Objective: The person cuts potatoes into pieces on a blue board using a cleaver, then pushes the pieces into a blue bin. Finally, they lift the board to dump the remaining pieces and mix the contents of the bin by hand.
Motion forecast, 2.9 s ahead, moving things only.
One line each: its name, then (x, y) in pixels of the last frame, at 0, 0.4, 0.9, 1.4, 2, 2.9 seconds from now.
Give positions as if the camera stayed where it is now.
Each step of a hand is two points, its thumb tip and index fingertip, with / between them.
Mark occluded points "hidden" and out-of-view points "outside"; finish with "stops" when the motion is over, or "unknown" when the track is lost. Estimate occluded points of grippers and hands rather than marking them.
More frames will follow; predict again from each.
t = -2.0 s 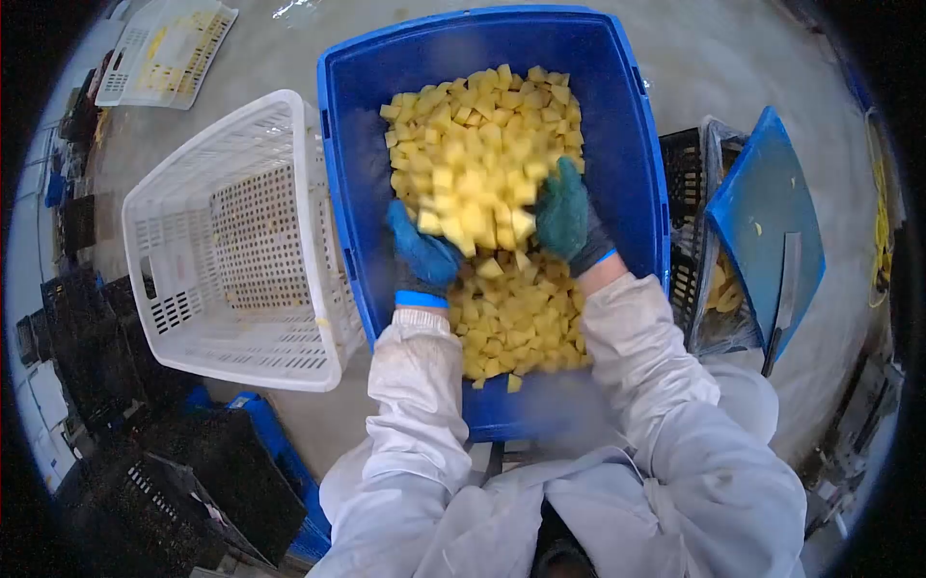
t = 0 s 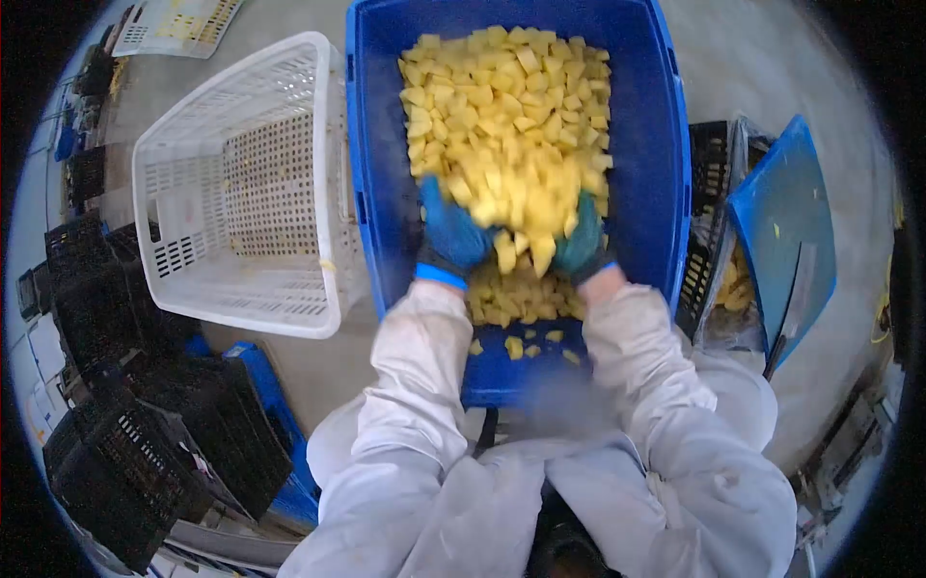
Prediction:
yellow potato pieces: (512, 181) (510, 193) (513, 174) (514, 149) (513, 175) (541, 234)
empty white plastic basket: (249, 191) (249, 191) (249, 191) (249, 191) (249, 191) (221, 249)
left hand: (439, 184)/(469, 170) (458, 274)/(449, 263) (485, 246)/(493, 234) (431, 68)/(441, 61) (515, 281)/(497, 244) (246, 343)/(228, 311)
right hand: (563, 210)/(557, 183) (579, 271)/(579, 260) (522, 279)/(535, 244) (567, 78)/(554, 58) (523, 279)/(536, 226) (621, 406)/(627, 368)

